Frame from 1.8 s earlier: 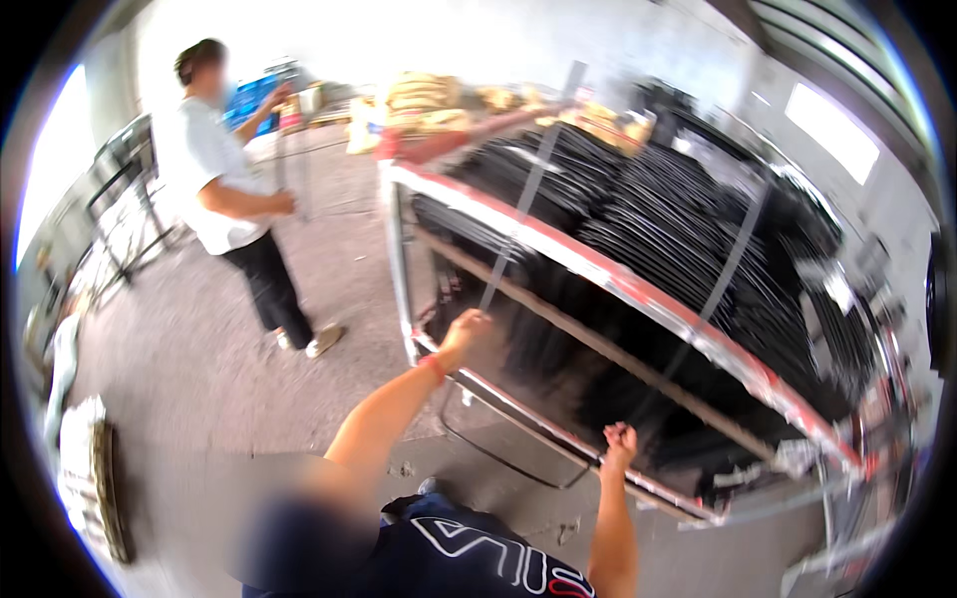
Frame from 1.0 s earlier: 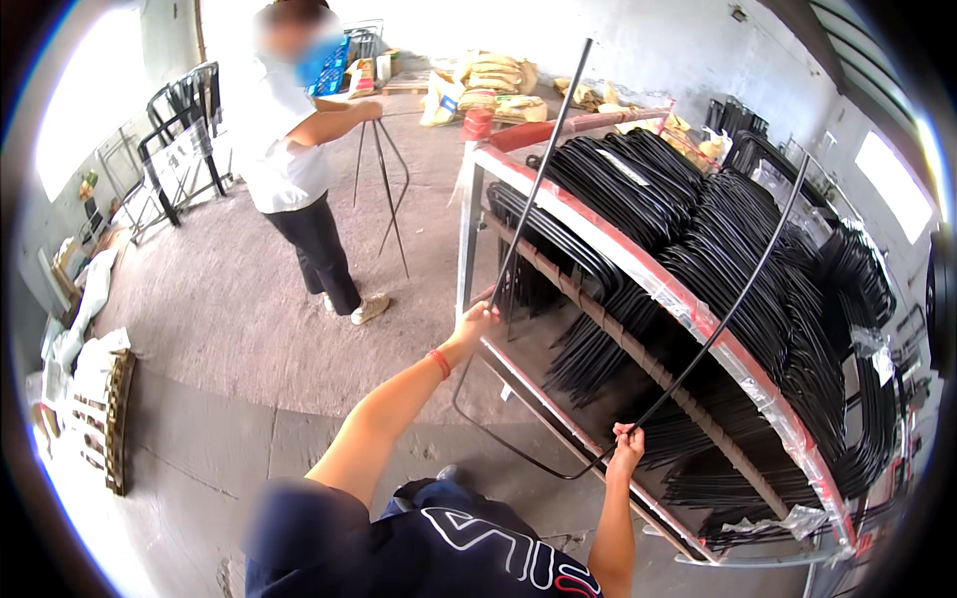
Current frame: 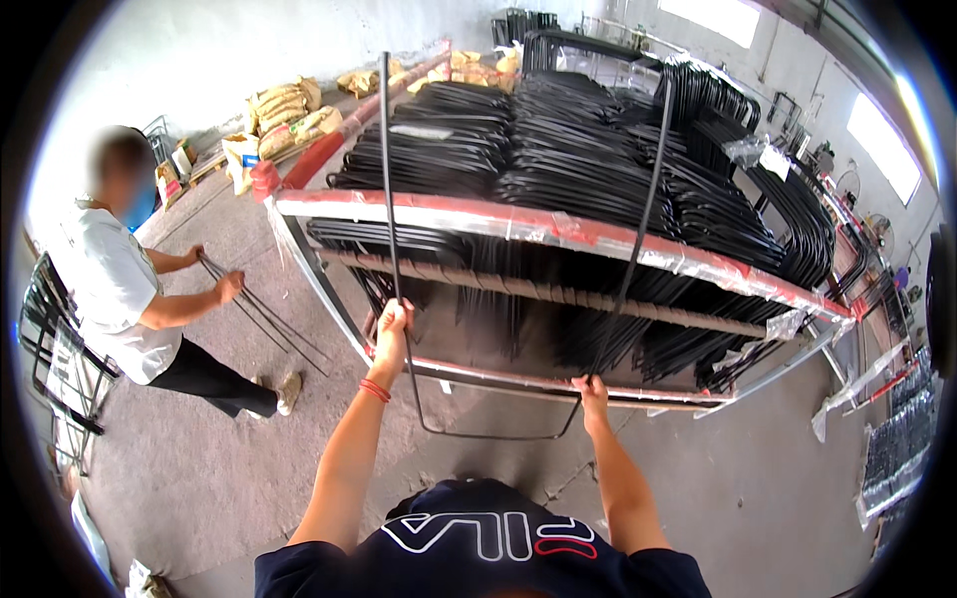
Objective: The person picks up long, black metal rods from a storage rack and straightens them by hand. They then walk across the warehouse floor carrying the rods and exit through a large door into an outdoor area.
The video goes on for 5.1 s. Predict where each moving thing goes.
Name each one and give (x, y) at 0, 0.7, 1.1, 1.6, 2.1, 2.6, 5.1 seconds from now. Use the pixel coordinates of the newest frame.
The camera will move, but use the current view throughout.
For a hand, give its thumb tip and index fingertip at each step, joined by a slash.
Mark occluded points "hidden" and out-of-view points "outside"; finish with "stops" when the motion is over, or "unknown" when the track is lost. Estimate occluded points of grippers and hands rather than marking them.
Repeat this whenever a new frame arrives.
black U-shaped metal rod: (493, 437) (492, 413) (512, 404) (518, 333) (490, 341) (436, 223) (497, 353)
left hand: (402, 305)/(410, 311) (413, 285)/(428, 292) (420, 246)/(429, 254) (408, 256)/(413, 265) (425, 250)/(430, 263) (428, 246)/(439, 261) (491, 110)/(487, 118)
right hand: (582, 382)/(580, 382) (593, 388)/(590, 389) (602, 387)/(598, 385) (620, 196)/(617, 196) (592, 207)/(593, 201) (601, 209)/(596, 200) (819, 106)/(818, 104)

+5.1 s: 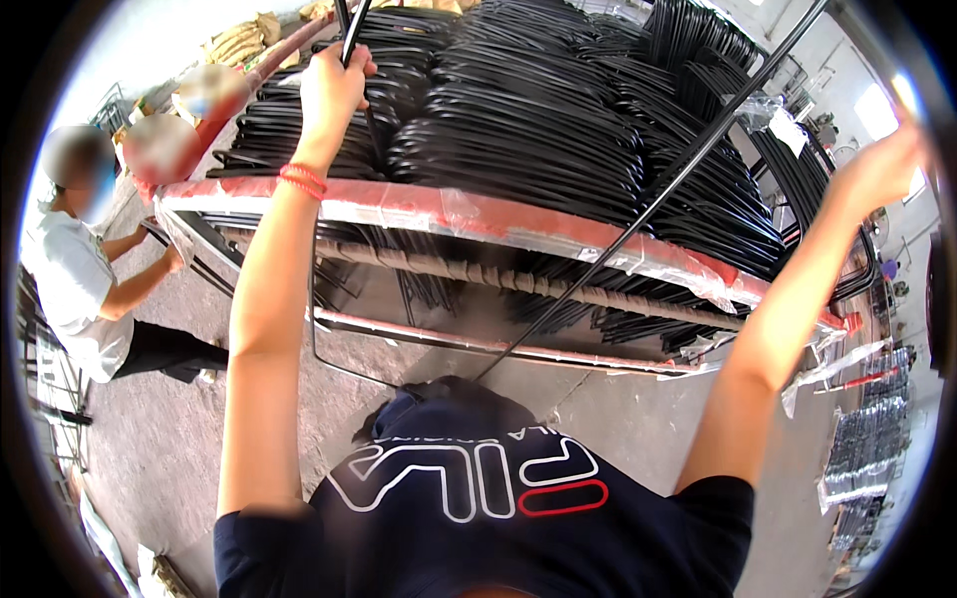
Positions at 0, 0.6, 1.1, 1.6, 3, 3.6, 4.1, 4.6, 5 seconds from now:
black U-shaped metal rod: (374, 380) (377, 341) (297, 281) (260, 479) (256, 557) (287, 575) (303, 540) (255, 513) (238, 456)
black U-shaped metal rod: (372, 132) outside outside (75, 316) (263, 392) (203, 451) (274, 519) (250, 501) (237, 448)
left hand: (366, 49)/(366, 60) outside unknown

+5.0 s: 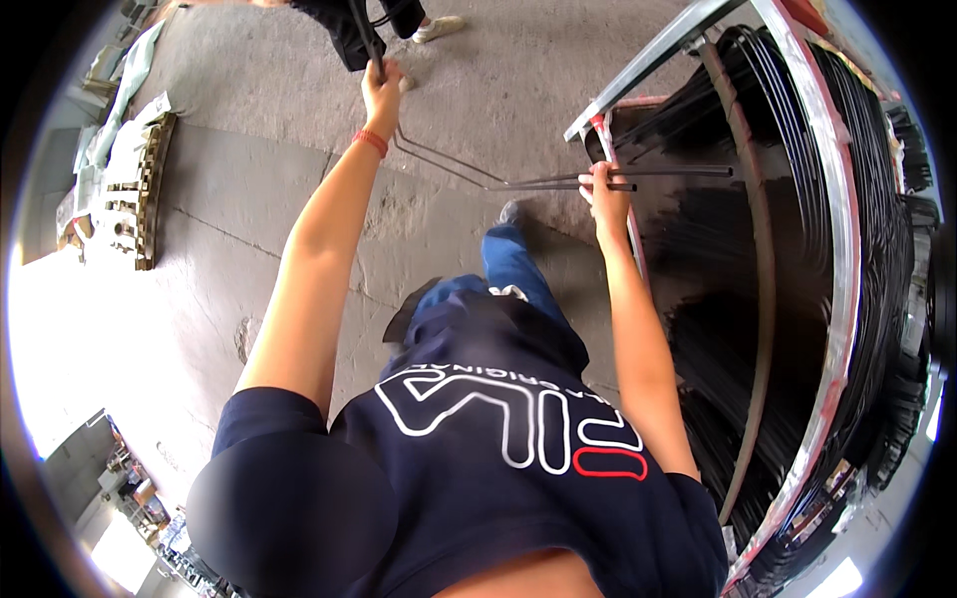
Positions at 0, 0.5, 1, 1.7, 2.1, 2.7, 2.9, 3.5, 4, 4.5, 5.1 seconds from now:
black U-shaped metal rod: (441, 166) (488, 124) (486, 120) (495, 116) (484, 111) (496, 102) (506, 96) (524, 92) (524, 89) (508, 85) (502, 86)
black U-shaped metal rod: (452, 158) (491, 122) (487, 117) (495, 113) (485, 108) (497, 99) (508, 93) (525, 90) (524, 86) (509, 83) (503, 83)
left hand: (391, 64)/(396, 66) (422, 88)/(428, 92) (414, 85)/(417, 86) (387, 69)/(404, 71) (380, 70)/(394, 61) (399, 50)/(401, 48) (410, 58)/(412, 56) (405, 53)/(407, 54) (417, 35)/(414, 42) stops
right hand: (598, 164)/(592, 169) (596, 121)/(597, 131) (581, 115)/(585, 125) (574, 122)/(582, 122) (585, 99)/(584, 114) (593, 69)/(592, 88) (595, 82)/(595, 96) (595, 71)/(595, 83) (597, 68)/(597, 80) (600, 79)/(598, 77) (598, 81)/(598, 85)

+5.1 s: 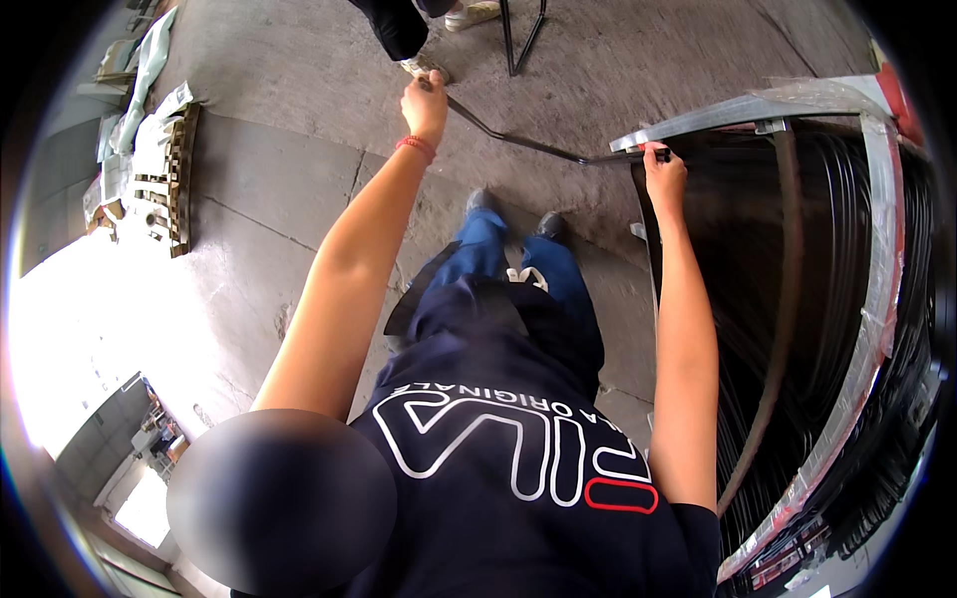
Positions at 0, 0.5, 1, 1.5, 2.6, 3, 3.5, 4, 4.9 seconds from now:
black U-shaped metal rod: (538, 147) (525, 144) (508, 145) (456, 132) (463, 123) (461, 125) (460, 118) (527, 128) (569, 145)
black U-shaped metal rod: (540, 144) (526, 141) (510, 144) (457, 130) (464, 121) (462, 122) (461, 115) (528, 125) (570, 142)
left hand: (436, 71)/(434, 82) (444, 64)/(441, 84) (474, 63)/(469, 85) (485, 55)/(473, 51) (486, 39)/(485, 36) (486, 49)/(477, 37) (472, 53)/(469, 47) (448, 56)/(452, 53) (442, 41)/(444, 41)
right hand: (650, 145)/(649, 146) (649, 143)/(649, 144) (680, 154)/(676, 151) (688, 145)/(685, 142) (691, 145)/(688, 143) (686, 144)/(683, 142) (674, 146)/(669, 144) (652, 141)/(654, 149) (646, 124)/(645, 131)

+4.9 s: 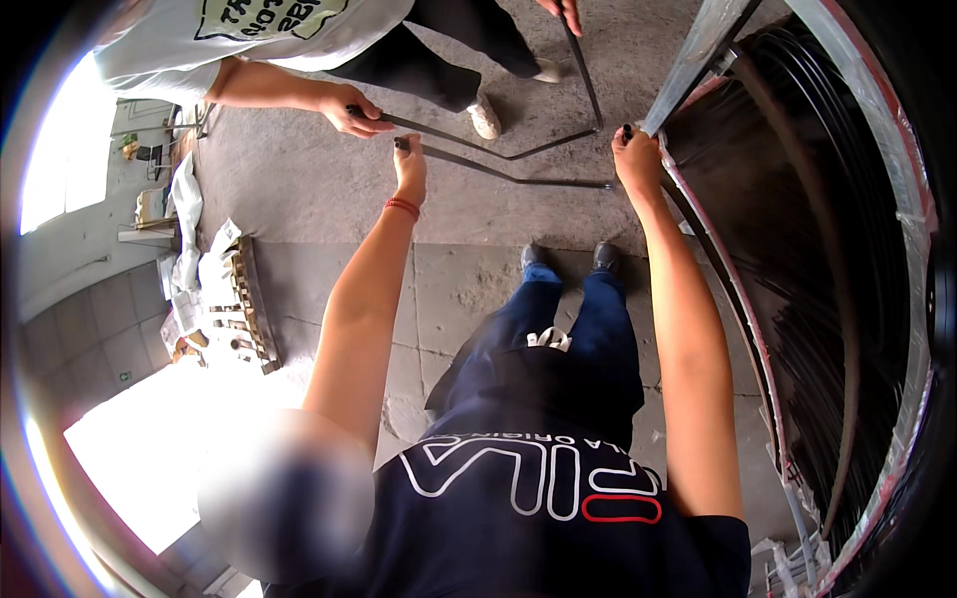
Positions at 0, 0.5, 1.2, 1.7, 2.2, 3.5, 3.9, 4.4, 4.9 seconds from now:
black U-shaped metal rod: (562, 184) (561, 180) (558, 186) (532, 196) hidden hidden hidden hidden hidden
black U-shaped metal rod: (562, 181) (562, 176) (555, 184) (525, 196) hidden hidden hidden hidden hidden
left hand: (415, 136)/(418, 134) (411, 128)/(417, 127) (391, 138)/(411, 126) (424, 145)/(425, 133) (429, 181)/(425, 166) (455, 293)/(459, 287) (449, 276)/(449, 268) (385, 131)/(362, 100) (392, 140)/(367, 107)
right hand: (618, 130)/(623, 137) (618, 127)/(623, 130) (620, 138)/(629, 140) (626, 146)/(640, 147) (635, 154)/(635, 145) (660, 319)/(657, 319) (660, 294)/(662, 292) (569, 124)/(577, 75) (567, 122)/(569, 72)

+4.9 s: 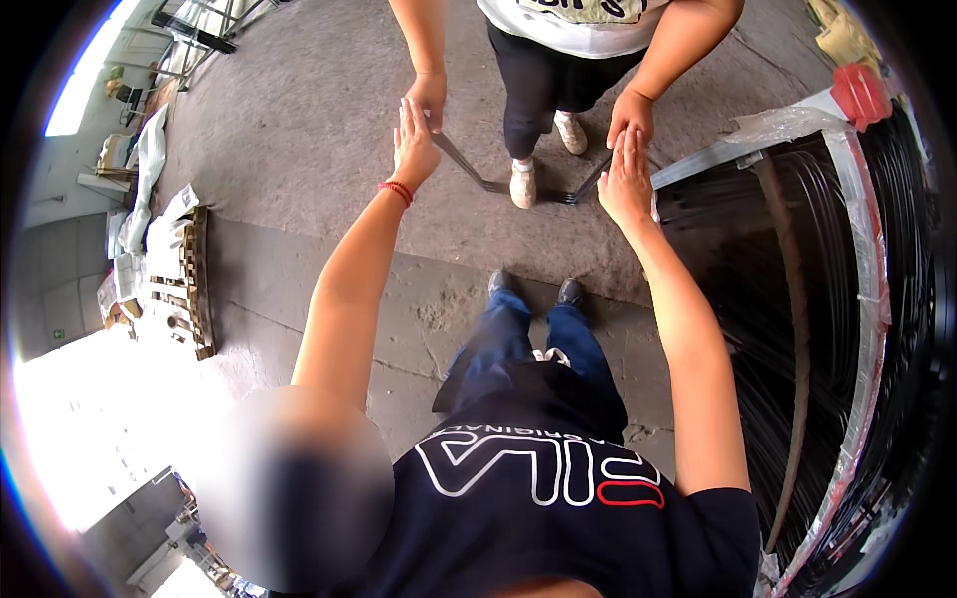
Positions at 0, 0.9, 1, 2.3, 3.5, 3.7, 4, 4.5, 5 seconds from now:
black U-shaped metal rod: hidden hidden hidden hidden hidden (475, 238) (475, 238) (349, 182) (399, 321)
left hand: (426, 141)/(412, 101) (424, 126)/(406, 118) (423, 126)/(408, 118) (461, 281)/(467, 268) (451, 297)/(455, 285) (438, 246)/(402, 228) (384, 207)/(333, 210) (250, 162)/(251, 159) (334, 184)/(340, 209)
right hand: (608, 172)/(626, 131) (605, 183)/(624, 140) (604, 183)/(623, 140) (595, 295)/(595, 276) (588, 285)/(587, 271) (612, 237)/(624, 220) (595, 214)/(614, 188) (432, 270)/(434, 220) (425, 280)/(423, 244)

